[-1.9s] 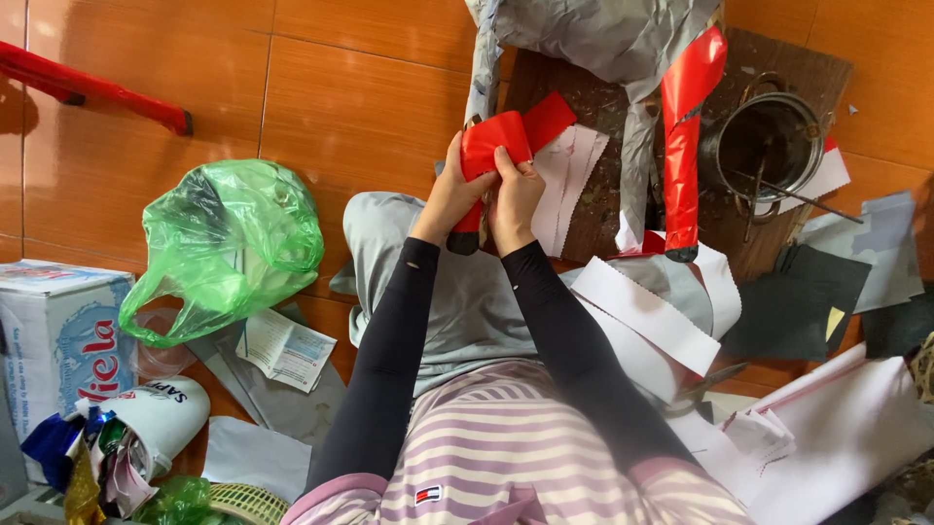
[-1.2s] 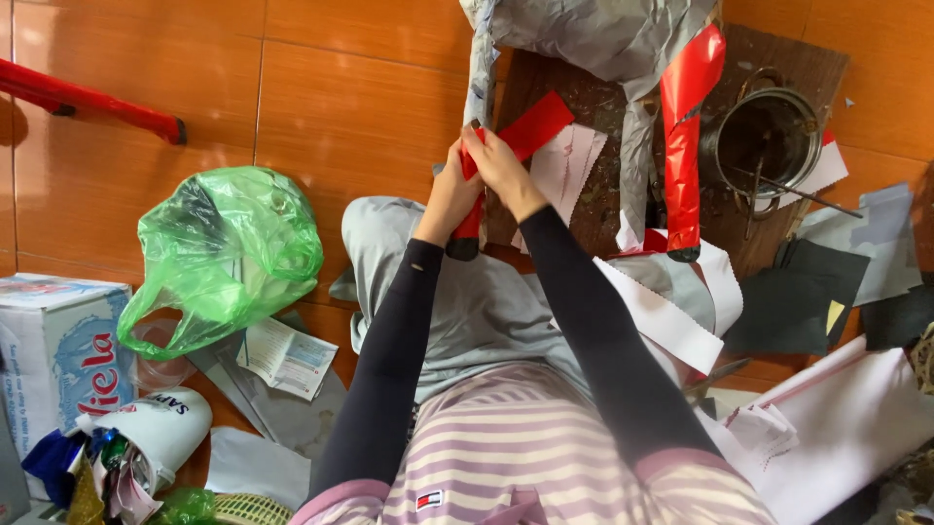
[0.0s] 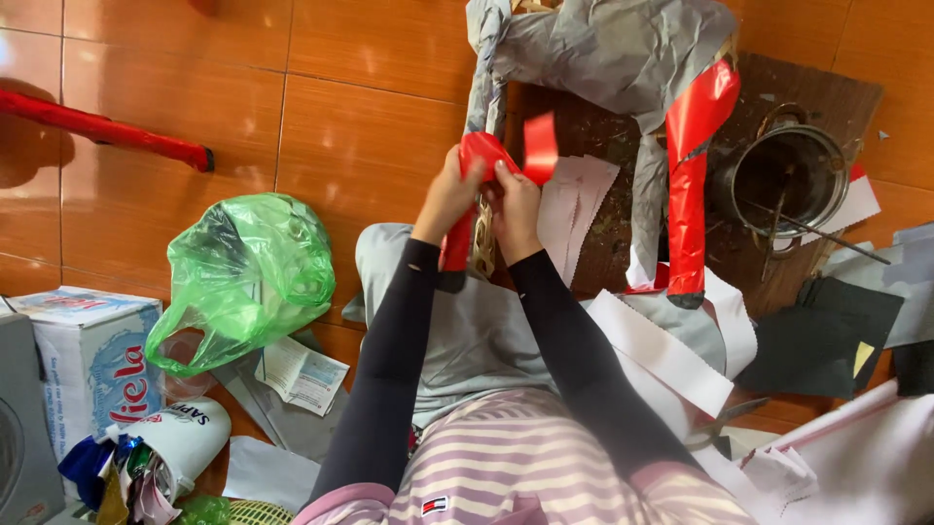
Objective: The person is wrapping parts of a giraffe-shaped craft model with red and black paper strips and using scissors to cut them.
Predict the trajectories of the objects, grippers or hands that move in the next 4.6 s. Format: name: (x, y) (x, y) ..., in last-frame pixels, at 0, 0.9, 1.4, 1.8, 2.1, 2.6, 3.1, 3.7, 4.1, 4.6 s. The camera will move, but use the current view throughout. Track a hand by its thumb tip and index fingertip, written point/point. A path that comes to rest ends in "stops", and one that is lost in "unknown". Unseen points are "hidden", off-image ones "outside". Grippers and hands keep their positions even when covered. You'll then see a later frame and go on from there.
giraffe-shaped craft model: (603, 80) (613, 63) (609, 68) (602, 68) (608, 65) (593, 58) (589, 73) (572, 80) (583, 87) (584, 90)
red paper strip with white back: (508, 157) (453, 119) (535, 110) (481, 124) (452, 106) (469, 84) (468, 93) (457, 100) (455, 108) (459, 110)
thin glue brush: (775, 230) (775, 230) (775, 230) (775, 230) (775, 230) (775, 230) (754, 212) (737, 210) (504, 154) hidden
left hand: (474, 155)/(447, 130) (464, 140)/(399, 83) (482, 112)/(446, 60) (487, 143)/(471, 117) (510, 173)/(469, 92) (469, 103)/(477, 77) (466, 97)/(474, 80) (454, 112)/(453, 99) (454, 125)/(454, 93) (458, 134)/(457, 91)
right hand: (503, 160)/(496, 163) (478, 120)/(460, 123) (507, 129)/(496, 136) (492, 120)/(485, 131) (473, 94)/(464, 91) (652, 162)/(651, 149) (732, 275)/(747, 252) (738, 257)/(718, 251) (530, 200)/(529, 176) (566, 171)/(557, 147)

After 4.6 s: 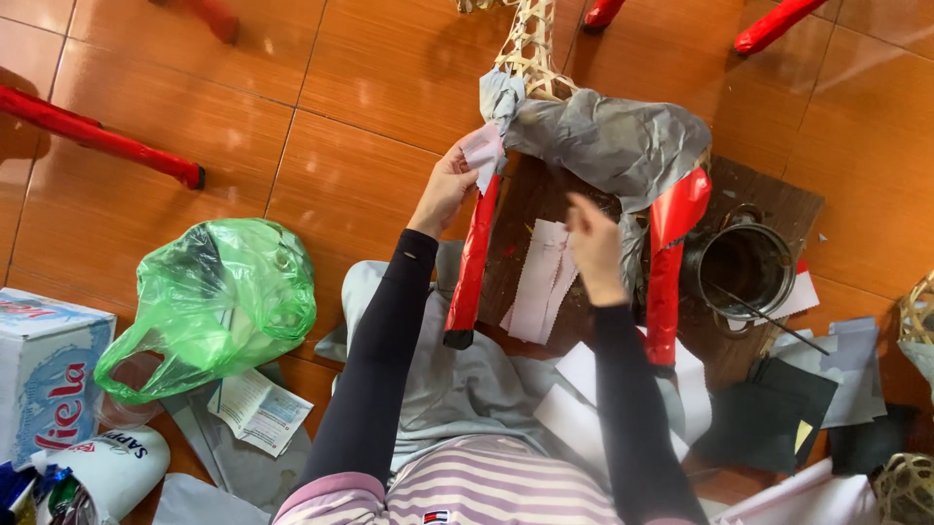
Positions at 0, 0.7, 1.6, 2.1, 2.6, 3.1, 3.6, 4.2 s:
giraffe-shaped craft model: (595, 149) (601, 143) (598, 128) (599, 145) (603, 158) (367, 139) (380, 175) (375, 186)
red paper strip with white back: (483, 152) (516, 164) (495, 151) (491, 173) hidden hidden hidden hidden
left hand: (480, 172)/(483, 135) (489, 136)/(492, 118) (497, 163)/(485, 158) (430, 236)/(416, 220) (458, 271)/(438, 248) (368, 349)/(400, 287) (459, 288)/(457, 270) (465, 288)/(463, 280)
right hand: (576, 215)/(569, 194) (551, 250)/(547, 233) (497, 143)/(495, 141) (507, 144)/(484, 154) (478, 288)/(492, 231) (542, 312)/(530, 280) (658, 390)/(664, 382) (681, 454)/(706, 446)

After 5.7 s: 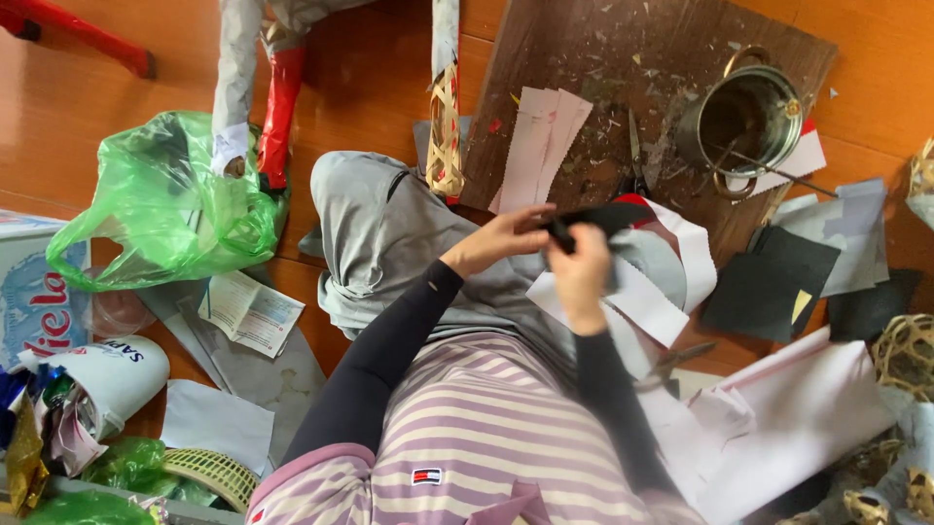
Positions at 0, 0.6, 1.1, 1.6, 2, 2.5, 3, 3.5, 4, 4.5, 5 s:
giraffe-shaped craft model: (306, 22) (306, 22) (306, 22) (306, 22) (306, 22) (306, 22) (306, 22) outside (332, 1) (316, 6) (309, 16)
black paper sheet: (587, 223) (532, 231) (517, 219) (496, 255) (462, 201) (455, 172) (469, 168) (476, 169) (475, 169) (469, 228) (467, 252)
black paper sheet: hidden (678, 268) (743, 310) (735, 323) stops
left hand: (543, 237)/(554, 215) (485, 209)/(492, 216) (480, 214)/(486, 203) (451, 218)/(456, 199) (427, 198)/(454, 203) (425, 180)/(472, 181) (468, 174)/(470, 161) (467, 137)/(456, 116) (469, 134)/(460, 111) (447, 197)/(461, 187) (468, 214)/(475, 195)
right hand: (549, 237)/(565, 228) (712, 258)/(743, 253) (708, 303)/(758, 306) (524, 234)/(512, 231) (512, 202)/(506, 183) (486, 207)/(489, 197) (493, 152)/(506, 150) (488, 142)/(499, 128) (487, 150)/(494, 139) (475, 229)/(475, 223) (457, 185)/(453, 146)

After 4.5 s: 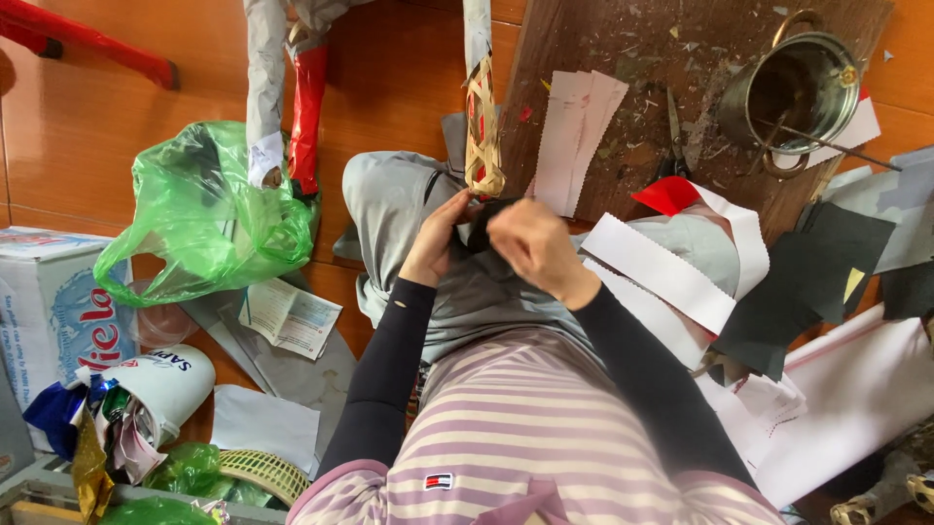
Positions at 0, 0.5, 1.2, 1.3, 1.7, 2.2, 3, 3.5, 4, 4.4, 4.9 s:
giraffe-shaped craft model: (314, 22) (308, 32) (321, 17) (320, 16) (347, 1) stops
black paper sheet: (487, 226) (485, 248) (488, 267) (487, 267) (514, 279) (595, 212) (628, 209) (613, 218) (624, 220) (603, 220) (665, 296)
black paper sheet: (771, 309) (771, 309) (771, 309) (771, 309) (771, 309) (771, 309) (771, 309) (791, 313) (795, 312) (738, 290) (735, 320)
left hand: (462, 199)/(476, 187) (485, 215)/(492, 194) (507, 262)/(509, 233) (507, 265)/(510, 237) (507, 238)/(513, 228) (525, 195)/(548, 197) (585, 200)/(599, 196) (573, 209)/(580, 206) (586, 217)/(588, 213) (570, 209)/(579, 193) (662, 258)/(651, 252)
right hand: (492, 235)/(491, 229) (471, 189)/(465, 150) (473, 184)/(462, 147) (476, 187)/(464, 148) (464, 227)/(473, 151) (627, 241)/(660, 189) (704, 252)/(735, 237) (731, 302)/(750, 312) (743, 325)/(748, 325) (671, 343)/(679, 356) (681, 354)/(674, 349)

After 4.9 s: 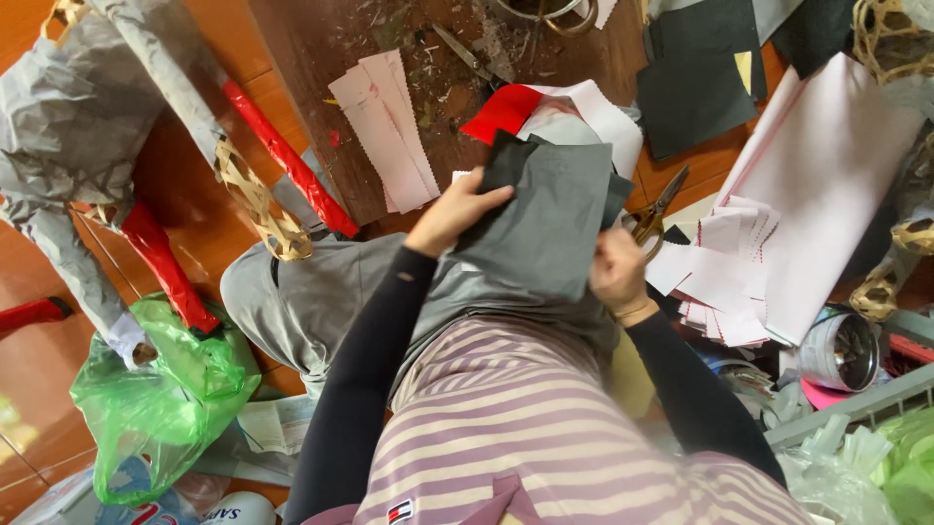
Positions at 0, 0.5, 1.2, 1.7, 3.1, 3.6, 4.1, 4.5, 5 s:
giraffe-shaped craft model: (95, 117) (95, 117) (95, 117) (95, 117) (95, 117) (85, 203) (95, 200) (92, 199) (87, 191)
black paper sheet: (543, 216) (551, 217) (427, 208) (346, 239) (301, 219) (317, 205) (337, 205) (349, 200) (334, 204)
left hand: (507, 190)/(507, 188) (522, 206)/(515, 197) (390, 221)/(369, 203) (328, 265)/(350, 251) (308, 225)/(329, 207) (303, 202)/(292, 192) (310, 182)/(296, 161) (327, 184)/(310, 162) (321, 181)/(322, 166)
right hand: (595, 255)/(587, 255) (582, 234)/(599, 258) (463, 204)/(455, 183) (384, 220)/(364, 176) (302, 208)/(310, 198) (307, 199)/(320, 194) (313, 181)/(321, 178) (403, 197)/(385, 189) (327, 189)/(338, 186)

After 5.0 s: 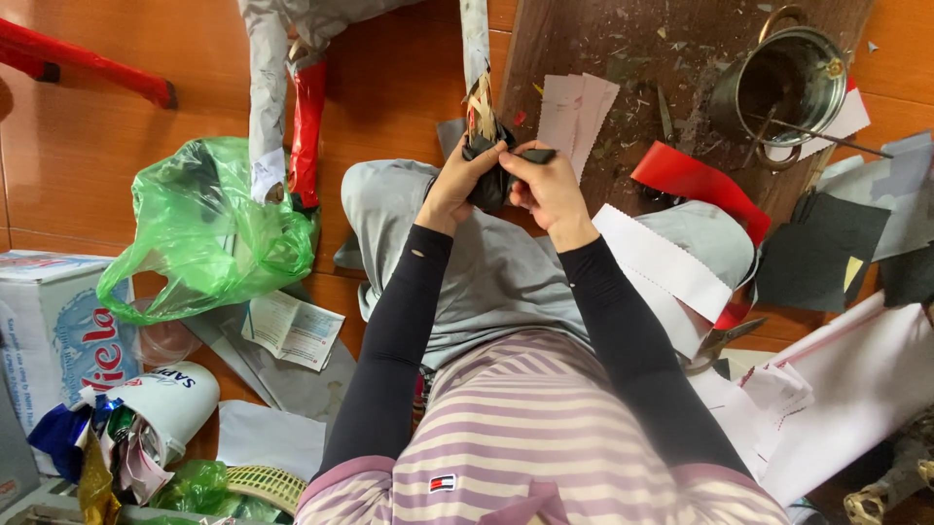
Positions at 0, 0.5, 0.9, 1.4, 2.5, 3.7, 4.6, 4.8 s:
giraffe-shaped craft model: (324, 23) (333, 12) outside outside outside outside outside outside
long red paper strip with white back: (708, 184) (708, 184) (708, 184) (708, 184) (757, 96) (680, 47) (635, 139) (633, 151)
left hand: (500, 144)/(499, 128) (492, 142)/(492, 124) (491, 143)/(499, 136) (486, 146)/(489, 153) (495, 150)/(506, 138) (502, 114)/(510, 131) (484, 104)/(487, 109) (459, 110)/(443, 95)
right hand: (505, 155)/(513, 158) (499, 149)/(510, 130) (495, 142)/(491, 134) (475, 180)/(502, 118) (799, 50)/(817, 33) (718, 22)/outside (501, 168)/(507, 126) (498, 165)/(497, 124)

